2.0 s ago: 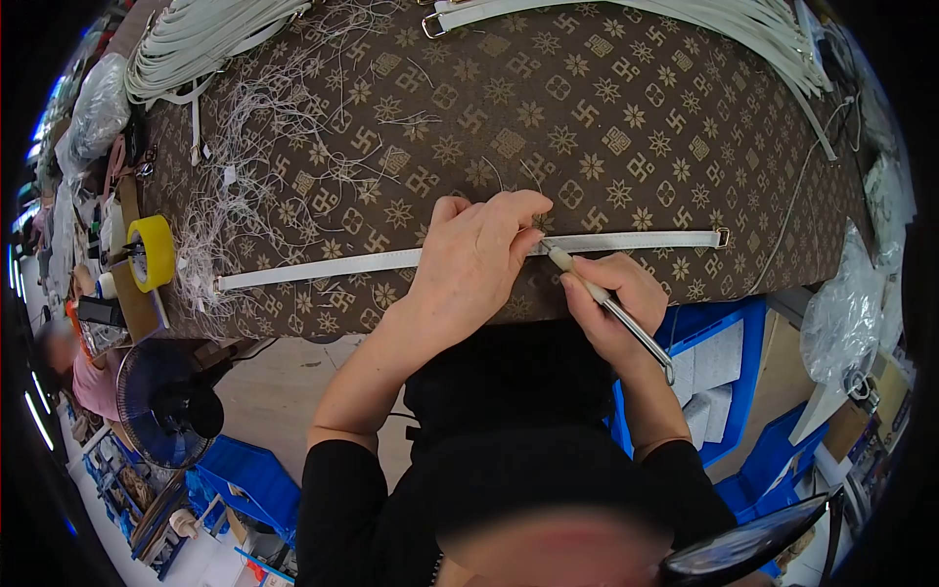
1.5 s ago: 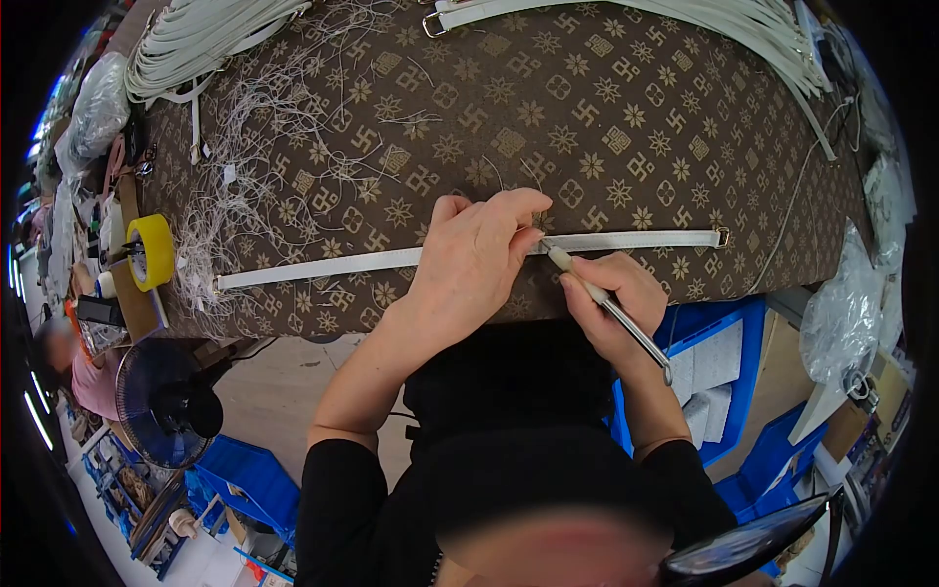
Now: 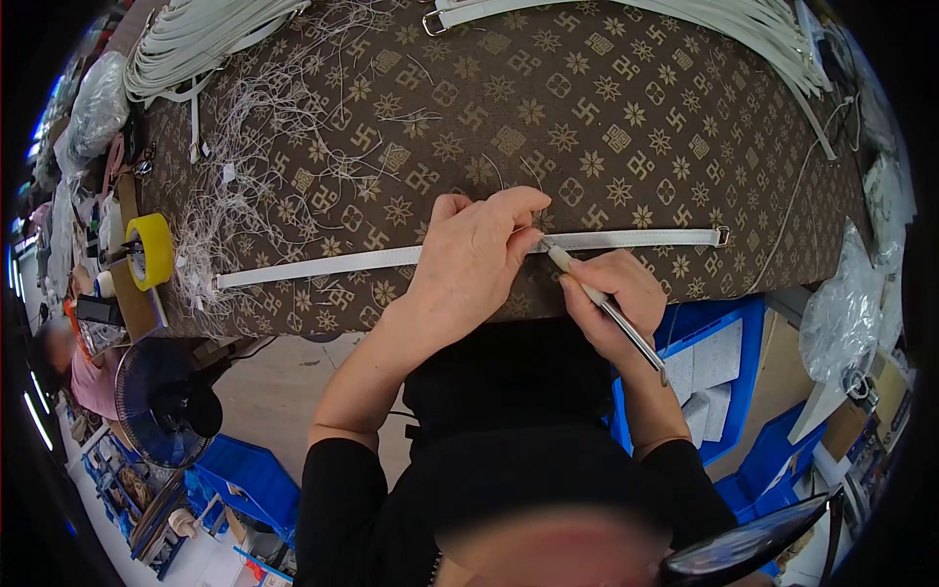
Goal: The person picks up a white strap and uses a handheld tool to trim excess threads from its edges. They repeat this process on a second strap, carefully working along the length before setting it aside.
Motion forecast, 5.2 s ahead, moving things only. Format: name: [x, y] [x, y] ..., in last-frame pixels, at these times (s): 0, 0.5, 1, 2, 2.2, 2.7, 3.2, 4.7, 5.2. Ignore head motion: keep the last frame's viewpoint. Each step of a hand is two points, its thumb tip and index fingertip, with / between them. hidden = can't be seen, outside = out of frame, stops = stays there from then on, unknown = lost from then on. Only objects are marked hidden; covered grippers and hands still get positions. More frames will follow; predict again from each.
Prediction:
left hand: [527, 232]/[541, 198] [527, 232]/[540, 198] [502, 219]/[497, 186] [469, 265]/[465, 258] [458, 263]/[452, 259] [478, 254]/[476, 255] [493, 264]/[490, 260] [500, 274]/[496, 266] [502, 276]/[496, 263]
right hand: [562, 278]/[574, 266] [561, 278]/[573, 265] [578, 282]/[594, 269] [572, 277]/[584, 264] [573, 276]/[585, 264] [570, 278]/[584, 264] [549, 284]/[559, 269] unknown

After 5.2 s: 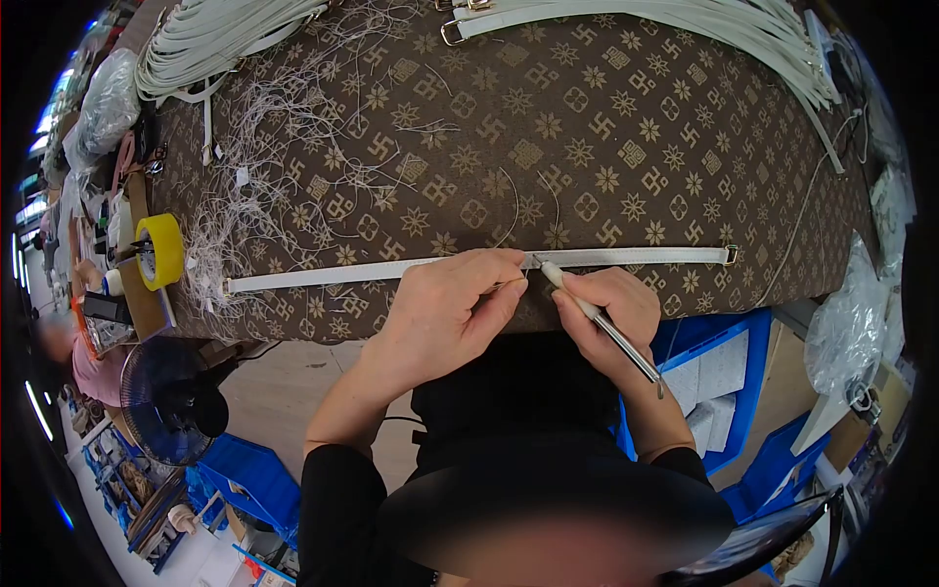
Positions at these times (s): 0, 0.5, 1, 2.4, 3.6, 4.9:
pen-shaped thread trimming tool: [596, 314] [595, 315] [593, 315] [628, 269] [857, 184] [738, 243]
white strap with buckles: [489, 261] [489, 261] [489, 260] [431, 270] hidden hidden
left hand: [517, 289]/[512, 277] [516, 288]/[514, 275] [515, 287]/[513, 275] [497, 295]/[491, 289] [215, 79]/[196, 62] [617, 213]/[598, 200]
right hand: [557, 294]/[566, 279] [557, 294]/[567, 282] [557, 294]/[568, 282] [604, 237]/[608, 204] [857, 130]/[860, 109] [726, 181]/[729, 152]

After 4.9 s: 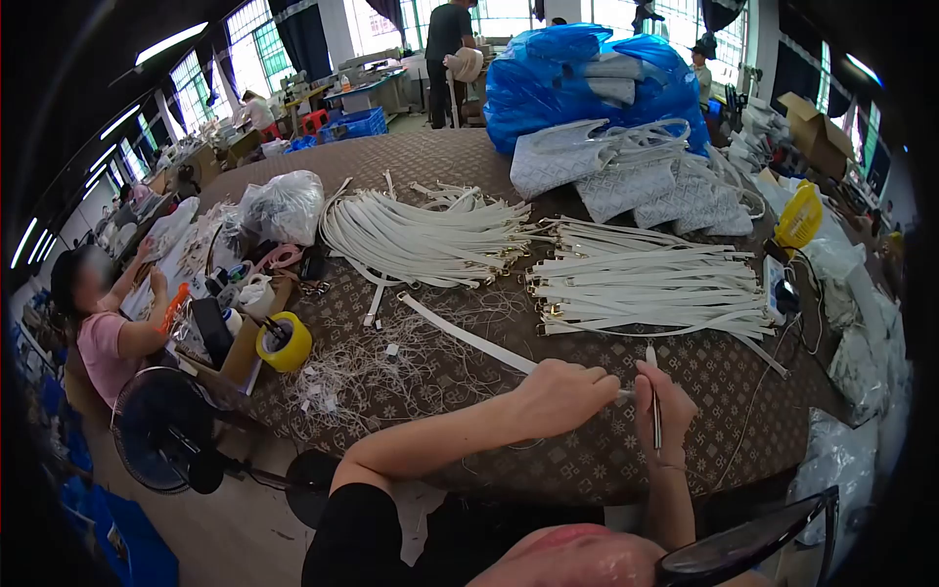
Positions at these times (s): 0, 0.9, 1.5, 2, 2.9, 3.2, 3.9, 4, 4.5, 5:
pen-shaped thread trimming tool: [656, 399] [652, 435] [636, 449] [626, 462] [631, 461] [623, 469] [633, 460] [628, 458] [629, 456] [636, 449]
white strap with buckles: [531, 367] [533, 426] [525, 430] [517, 441] [520, 445] [516, 452] [520, 448] stops
left hand: [603, 392]/[597, 388] [402, 402]/[383, 400] [554, 442]/[560, 432] [544, 455]/[549, 437] [536, 460]/[550, 451] [529, 474]/[547, 462] [538, 457]/[545, 450] [538, 455]/[546, 445] [572, 465]/[582, 450] [552, 459]/[560, 446]
right hand: [646, 375]/[647, 365] [635, 419]/[637, 410] [619, 438]/[620, 425] [609, 454]/[609, 440] [613, 457]/[613, 442] [607, 465]/[607, 448] [614, 453]/[615, 438] [611, 449]/[611, 436] [611, 448]/[612, 435] [643, 452]/[627, 430]

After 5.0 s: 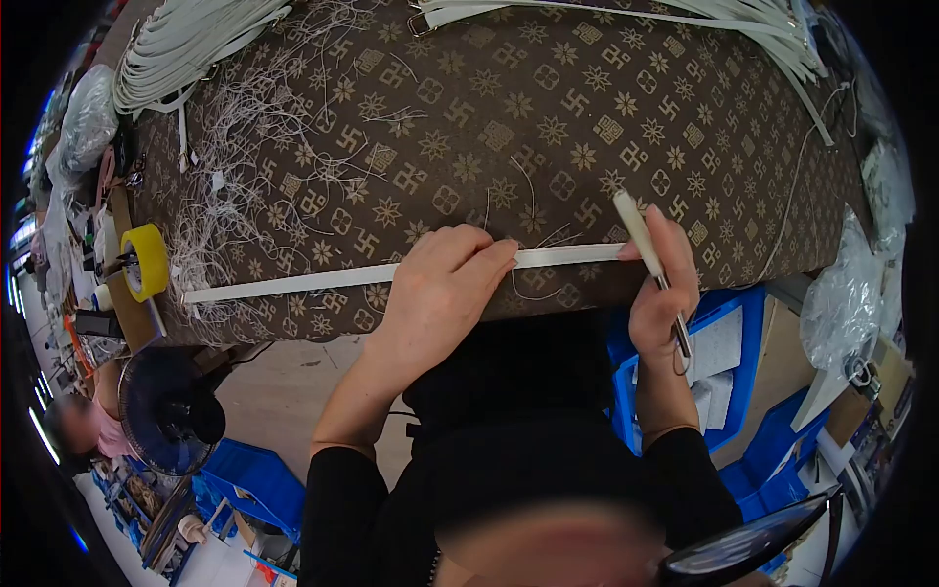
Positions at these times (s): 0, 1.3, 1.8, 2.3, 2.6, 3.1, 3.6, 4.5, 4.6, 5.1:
pen-shaped thread trimming tool: [656, 270] [601, 309] stops
right hand: [671, 292]/[635, 215] [560, 292]/[575, 280] [558, 293]/[573, 279] stops

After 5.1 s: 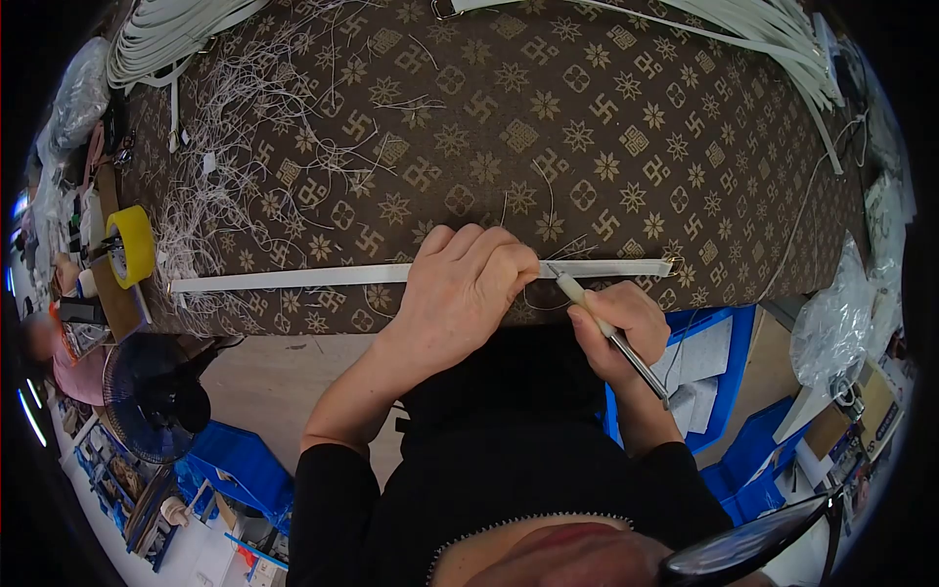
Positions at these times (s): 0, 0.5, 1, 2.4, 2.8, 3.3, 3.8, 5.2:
pen-shaped thread trimming tool: [606, 326] [605, 326] [611, 328] [596, 330] [592, 329] [589, 329] [588, 329] [640, 330]
left hand: [525, 273]/[523, 264] [524, 274]/[524, 264] [514, 271]/[509, 257] [503, 286]/[506, 276] [500, 283]/[501, 274] unknown
right hand: [564, 308]/[583, 296] [563, 308]/[583, 296] [569, 310]/[590, 297] [551, 313]/[574, 299] [547, 311]/[568, 299] [547, 310]/[567, 297] [545, 310]/[565, 298] [595, 321]/[620, 301]

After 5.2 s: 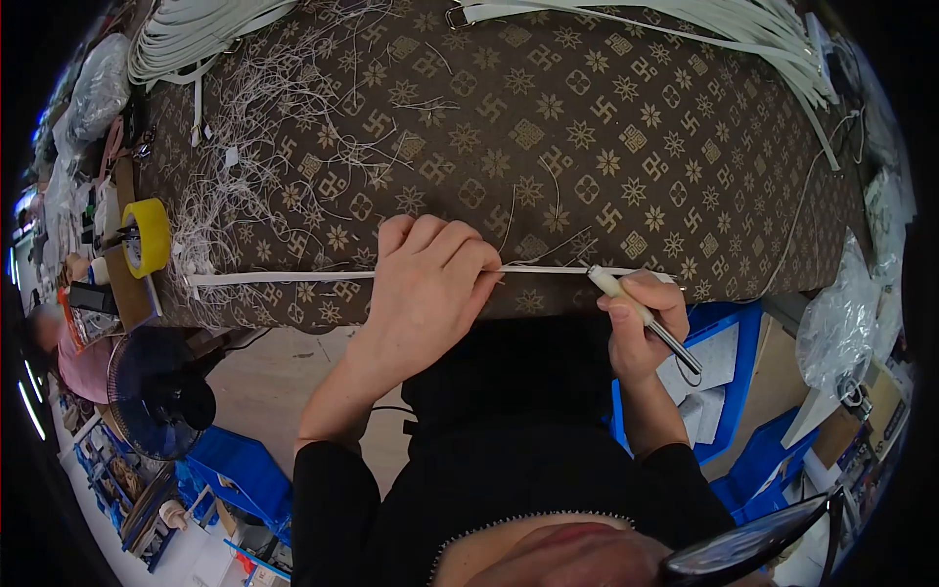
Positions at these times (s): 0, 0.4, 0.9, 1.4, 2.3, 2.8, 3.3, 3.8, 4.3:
pen-shaped thread trimming tool: [644, 316] [652, 297] [658, 295] [657, 293] [611, 329] stops
white strap with buckles: [440, 271] [447, 265] [450, 264] [470, 264] [460, 264] stops
left hand: [485, 276]/[492, 259] [485, 281]/[486, 270] [561, 288]/[563, 255] [554, 271]/[560, 264] [531, 269]/[540, 259] stops
right hand: [601, 309]/[624, 288] [613, 277]/[631, 260] [628, 274]/[638, 257] [622, 274]/[635, 257] [572, 307]/[590, 298] stops

